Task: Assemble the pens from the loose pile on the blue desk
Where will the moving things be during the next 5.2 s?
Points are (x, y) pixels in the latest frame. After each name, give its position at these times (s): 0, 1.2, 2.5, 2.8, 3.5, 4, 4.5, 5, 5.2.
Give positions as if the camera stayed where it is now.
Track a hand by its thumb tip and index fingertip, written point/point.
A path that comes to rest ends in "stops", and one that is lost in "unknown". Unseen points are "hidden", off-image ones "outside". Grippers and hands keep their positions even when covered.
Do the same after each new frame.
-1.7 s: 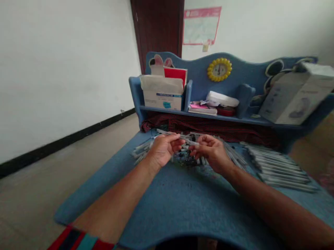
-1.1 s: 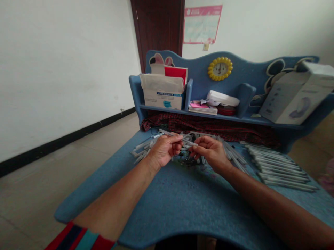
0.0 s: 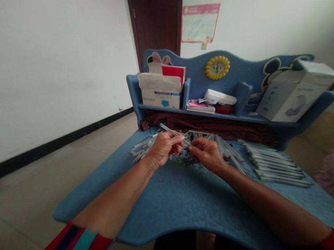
grey translucent pen: (175, 135) (198, 156) (285, 179) stops
left hand: (187, 138)/(182, 139) (194, 144)/(187, 156) (188, 145)/(183, 151) (184, 148)/(181, 152) (183, 146)/(179, 151) (184, 147)/(181, 152) (186, 149)/(182, 153) (200, 155)/(196, 160) (200, 154)/(198, 158)
right hand: (188, 148)/(191, 150) (206, 147)/(203, 147) unknown

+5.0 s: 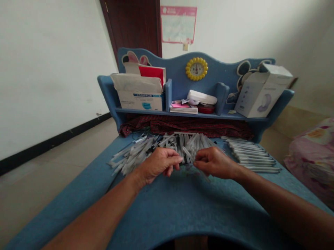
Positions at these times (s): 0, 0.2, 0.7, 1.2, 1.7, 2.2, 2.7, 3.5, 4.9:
grey translucent pen barrel: hidden (174, 151) (161, 141) (157, 140) (157, 141) (157, 140) (150, 138) (151, 137) (165, 137)
left hand: (184, 160)/(182, 165) (184, 158)/(183, 162) (163, 137)/(161, 143) (159, 135)/(156, 141) (158, 136)/(156, 142) (158, 136)/(156, 142) (149, 136)/(151, 139) (149, 136)/(151, 139) (159, 137)/(163, 138)
right hand: (195, 165)/(199, 169) (180, 164)/(183, 169) (198, 149)/(197, 149) (184, 159)/(182, 161) (182, 158)/(184, 161) (180, 156)/(183, 158) (195, 134)/(198, 133) (194, 136)/(197, 134) (212, 163)/(212, 164)

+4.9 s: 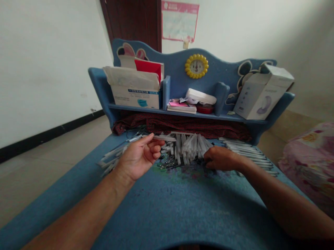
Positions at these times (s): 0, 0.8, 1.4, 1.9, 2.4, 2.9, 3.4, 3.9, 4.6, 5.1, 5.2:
grey translucent pen barrel: (161, 138) (169, 147) (171, 151) (171, 151) (172, 152) (172, 152) (171, 152) (171, 152) (169, 149) stops
small black pen end plug: hidden (190, 160) (189, 165) (189, 166) (189, 168) (189, 169) (188, 168) (188, 168) (187, 161) (188, 160) hidden
left hand: (154, 137)/(158, 139) (165, 144)/(168, 148) (170, 147)/(173, 151) (171, 147)/(171, 152) (173, 148)/(173, 154) (173, 148)/(172, 155) (173, 148)/(172, 154) (173, 148)/(171, 155) (169, 147)/(170, 153) (171, 145)/(171, 152) (171, 146)/(171, 150)
right hand: (210, 166)/(210, 167) (190, 167)/(192, 166) (189, 171)/(193, 173) (189, 173)/(193, 175) (187, 174)/(192, 176) (187, 175)/(191, 176) (187, 174)/(191, 174) (187, 171)/(189, 174) (185, 166)/(186, 165) (186, 163)/(189, 171) (187, 160)/(187, 169)

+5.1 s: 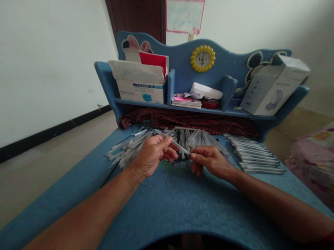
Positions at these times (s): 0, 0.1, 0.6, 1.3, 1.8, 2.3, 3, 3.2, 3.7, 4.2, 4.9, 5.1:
left hand: (175, 139)/(175, 146) (175, 139)/(174, 144) (175, 139)/(175, 142) (175, 138)/(174, 142) (175, 139)/(175, 143) (174, 139)/(174, 142) (175, 139)/(175, 143) (175, 139)/(174, 143) (174, 140)/(174, 142) (177, 141)/(176, 142) (176, 139)/(177, 141) (171, 134)/(170, 138)
right hand: (189, 156)/(192, 164) (191, 154)/(190, 162) (190, 154)/(190, 160) (190, 154)/(193, 158) (192, 149)/(194, 159) (190, 153)/(191, 156) (191, 152)/(191, 161) (190, 154)/(191, 157) (191, 152)/(191, 160) (194, 152)/(195, 160) (196, 153)/(195, 162) (192, 156)/(192, 165)

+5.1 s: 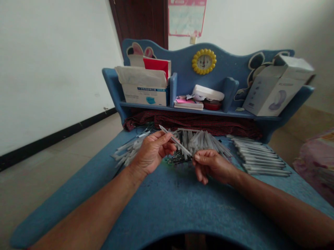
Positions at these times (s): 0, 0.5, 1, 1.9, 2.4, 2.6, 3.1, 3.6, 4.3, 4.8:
grey translucent pen barrel: (175, 140) (154, 135) (146, 134) (143, 134) (143, 135) (143, 135) (144, 136) (145, 137) (155, 159) (159, 160)
left hand: (174, 135)/(173, 139) (156, 126)/(156, 130) (150, 123)/(150, 128) (147, 123)/(146, 128) (148, 124)/(148, 129) (148, 124)/(147, 129) (149, 124)/(148, 130) (151, 126)/(150, 132) (172, 151)/(170, 155) (175, 150)/(171, 156)
right hand: (194, 156)/(195, 166) (185, 167)/(186, 171) (167, 154)/(166, 156) (159, 153)/(161, 152) (157, 157)/(157, 156) (159, 158)/(158, 158) (155, 160)/(158, 159) (158, 155)/(157, 155) (185, 140)/(184, 136) (182, 141)/(181, 140)

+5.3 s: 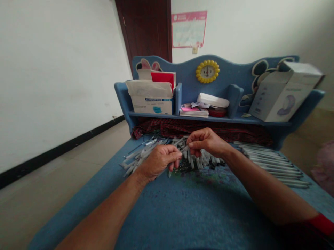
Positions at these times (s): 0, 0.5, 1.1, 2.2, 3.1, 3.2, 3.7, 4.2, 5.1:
grey translucent pen barrel: (171, 160) (172, 161) (172, 154) (280, 178) (284, 189) stops
translucent pen cap: (186, 149) (185, 150) (178, 136) hidden hidden hidden hidden hidden hidden
grey translucent pen barrel: hidden hidden (172, 163) (172, 163) (172, 163) (172, 163) (172, 163) (170, 161) (168, 153)
left hand: (183, 155)/(180, 162) (183, 155)/(180, 162) (178, 144)/(179, 150) (181, 147)/(179, 148) (169, 143)/(167, 147) (167, 145)/(166, 151) (160, 160)/(161, 164) (158, 156)/(157, 161) (162, 156)/(159, 163)
right hand: (188, 146)/(189, 147) (186, 148)/(188, 148) (178, 144)/(179, 145) (282, 165)/(280, 169) (299, 174)/(286, 175) unknown

